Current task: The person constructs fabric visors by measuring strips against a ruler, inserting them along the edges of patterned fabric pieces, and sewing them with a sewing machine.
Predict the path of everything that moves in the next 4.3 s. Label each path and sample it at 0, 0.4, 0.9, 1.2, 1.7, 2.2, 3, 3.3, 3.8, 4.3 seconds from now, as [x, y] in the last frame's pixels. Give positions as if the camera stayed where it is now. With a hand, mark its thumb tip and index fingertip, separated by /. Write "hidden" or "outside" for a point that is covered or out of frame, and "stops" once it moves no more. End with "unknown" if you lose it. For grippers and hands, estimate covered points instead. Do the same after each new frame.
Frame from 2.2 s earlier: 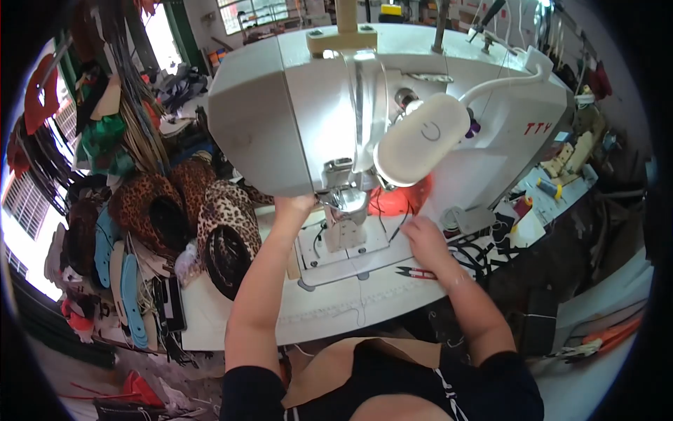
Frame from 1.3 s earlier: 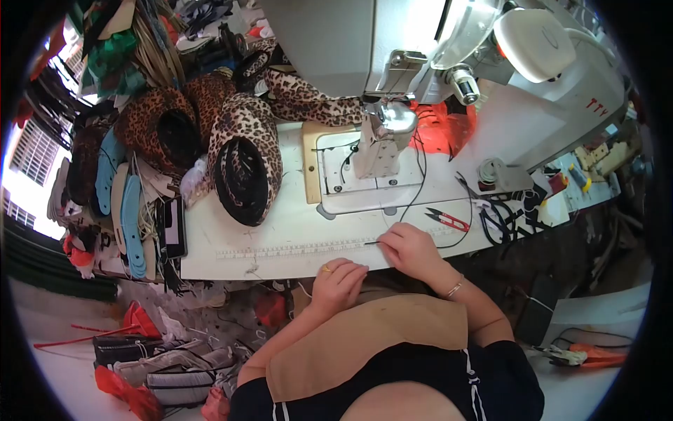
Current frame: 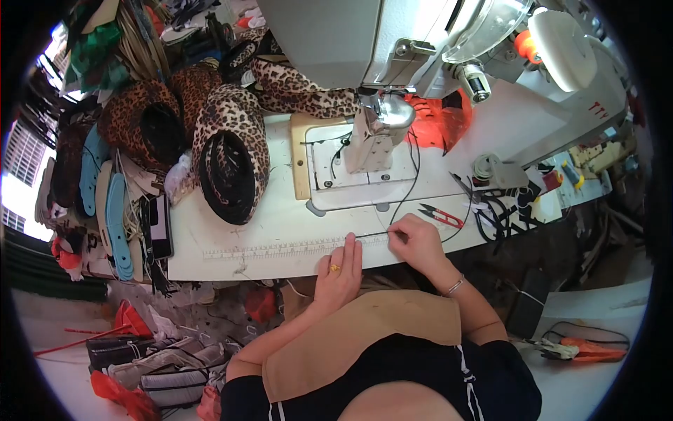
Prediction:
leopard-print fabric piece: [230, 145] [230, 145] [231, 173] [351, 237] [332, 236] [333, 231] [329, 179] [348, 146] [353, 145] [356, 143]
thin black strip: [400, 233] [503, 234] [578, 301] [513, 287] [380, 250] [372, 245] [380, 197] [429, 156] [424, 123] [433, 127]
left hand: [354, 268]/[354, 243] [261, 236]/[238, 218] [230, 260]/[227, 255] [281, 293]/[277, 282] [352, 221]/[355, 232] [354, 222]/[357, 233] [362, 197]/[355, 199] [365, 114]/[360, 93] [361, 118]/[359, 94] [357, 113]/[354, 95]
right hand: [394, 234]/[394, 231] [496, 221]/[502, 227] [569, 304]/[571, 294] [531, 265]/[536, 264] [384, 251]/[387, 247] [383, 247]/[385, 241] [394, 198]/[401, 190] [405, 118]/[414, 114] [415, 124]/[422, 112] [508, 180]/[511, 175]

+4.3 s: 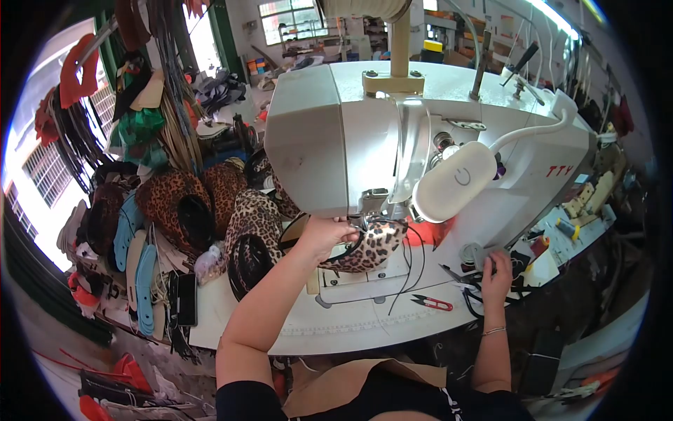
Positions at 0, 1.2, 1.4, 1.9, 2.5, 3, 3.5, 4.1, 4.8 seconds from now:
leopard-print fabric piece: [357, 246] [358, 246] [359, 246] [359, 244] [358, 243] [332, 322] [331, 323] [254, 166] hidden
thin black strip: [413, 232] [418, 234] [416, 234] [418, 230] [421, 228] [394, 304] [430, 324] hidden hidden
red thread snips: [433, 303] [433, 303] [433, 303] [433, 303] [427, 300] [401, 298] [360, 301] [447, 291] hidden
left hand: [353, 227]/[350, 211] [355, 230]/[355, 212] [358, 229]/[356, 215] [355, 227]/[355, 210] [354, 222]/[354, 209] [341, 315]/[346, 313] [344, 321]/[350, 316] [292, 164]/[287, 161] [351, 326]/[347, 305]
right hand: [489, 260]/[492, 255] [490, 263]/[492, 256] [490, 262]/[492, 256] [490, 263]/[491, 258] [431, 307]/[431, 299] [407, 306]/[405, 292] [359, 305]/[367, 298] [445, 296]/[450, 289] [400, 284]/[398, 282]

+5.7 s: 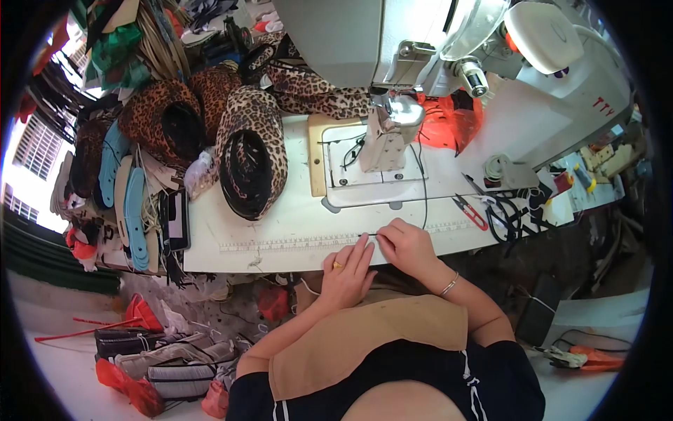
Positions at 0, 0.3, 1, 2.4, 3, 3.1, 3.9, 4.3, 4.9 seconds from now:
leopard-print fabric piece: [251, 146] [251, 146] [251, 146] [360, 231] [356, 223] [357, 221] [359, 144] [362, 147] [367, 144]
thin black strip: [423, 221] [418, 225] [411, 231] [395, 245] [391, 237] [392, 235] [442, 177] [440, 171] [435, 150]
left hand: [370, 273]/[371, 247] [369, 272]/[370, 241] [369, 273]/[370, 241] [384, 214]/[385, 224] [388, 234]/[386, 227] [388, 235]/[385, 228] [379, 112]/[374, 97] [377, 114]/[371, 96] [374, 110]/[367, 96]
right hand: [380, 238]/[384, 237] [403, 229]/[403, 226] [407, 234]/[405, 232] [410, 253]/[412, 250] [404, 239]/[407, 237] [404, 238]/[407, 236] [411, 113]/[416, 109] [416, 120]/[421, 109] [511, 181]/[515, 175]

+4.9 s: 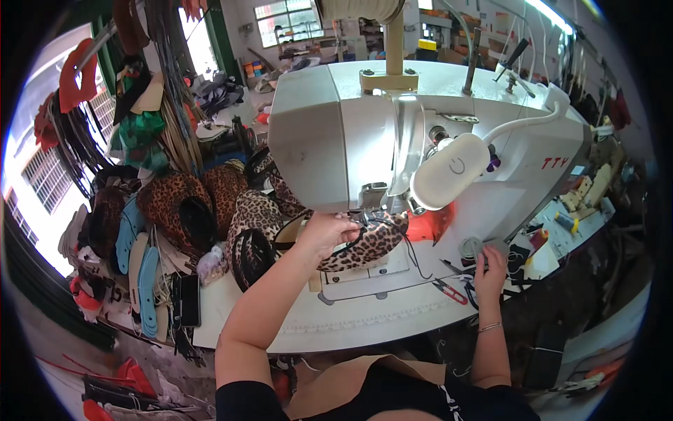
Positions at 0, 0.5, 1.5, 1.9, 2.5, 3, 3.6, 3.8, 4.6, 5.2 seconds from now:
leopard-print fabric piece: [355, 244] [357, 244] [358, 243] [356, 240] [356, 239] [312, 268] [334, 314] [338, 315] [266, 156] hidden
thin black strip: [409, 246] [409, 246] [409, 245] [410, 245] [411, 245] [389, 274] [409, 273] [413, 275] hidden hidden
red thread snips: [450, 292] [450, 292] [450, 292] [450, 292] [450, 289] [462, 283] [372, 293] [368, 296] [430, 298] [438, 296]
left hand: [355, 221]/[350, 210] [355, 221]/[350, 210] [357, 225]/[356, 210] [355, 223]/[354, 205] [355, 223]/[351, 211] [331, 275]/[329, 273] [350, 315]/[357, 309] [352, 316]/[361, 309] [290, 154]/[287, 156] [240, 362]/[224, 343]

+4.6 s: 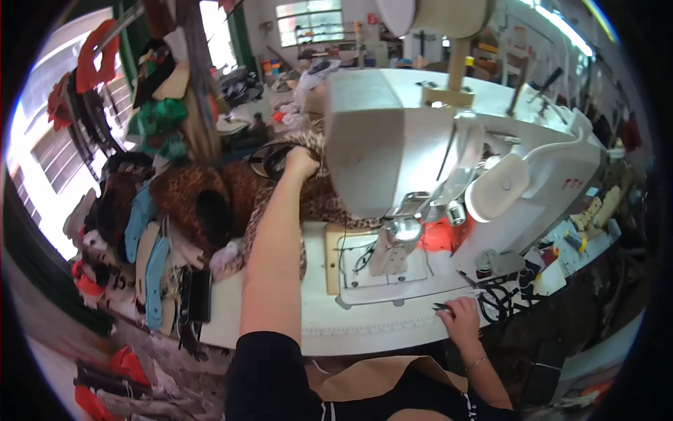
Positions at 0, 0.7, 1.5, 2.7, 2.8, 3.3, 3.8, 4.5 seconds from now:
leopard-print fabric piece: [268, 226] [268, 226] [268, 226] [268, 226] [268, 226] [268, 226] [268, 226] [345, 328]
thin black strip: hidden [428, 258] [410, 285] [405, 321] [404, 321] [407, 321] [441, 307] [498, 299]
red thread snips: [446, 307] [460, 303] stops
left hand: [317, 155]/[313, 157] [289, 371]/[273, 352] outside [377, 357]/[372, 326] [377, 357]/[372, 326] [366, 344]/[355, 316] [282, 307]/[271, 301] [281, 350]/[286, 344]
right hand: [440, 312]/[448, 307] [424, 243]/[420, 241] [411, 297]/[409, 292] [407, 323]/[408, 321] [407, 323]/[408, 320] [411, 322]/[412, 321] [440, 310]/[442, 309] [500, 304]/[501, 301]

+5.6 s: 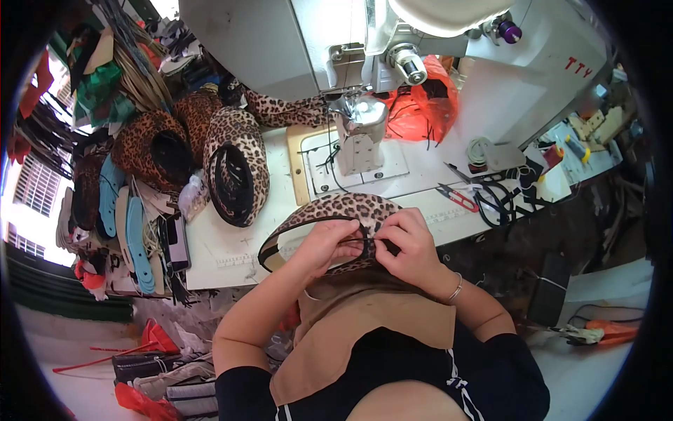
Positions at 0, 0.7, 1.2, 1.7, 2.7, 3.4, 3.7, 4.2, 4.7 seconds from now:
leopard-print fabric piece: [339, 230] [338, 227] [331, 215] [333, 144] [343, 144] [345, 141] stops
thin black strip: [370, 239] [371, 238] [364, 226] [359, 115] [422, 134] stops
left hand: [353, 222]/[361, 231] [365, 240]/[363, 235] [358, 229]/[356, 226] [343, 121]/[341, 106] [337, 119]/[328, 103] [337, 118]/[329, 102] [339, 120]/[338, 107] [339, 121]/[338, 100] [336, 119]/[333, 96]
right hand: [382, 241]/[383, 237] [381, 241]/[381, 235] [374, 229]/[374, 223] [367, 120]/[371, 115] [503, 160]/[504, 157] stops

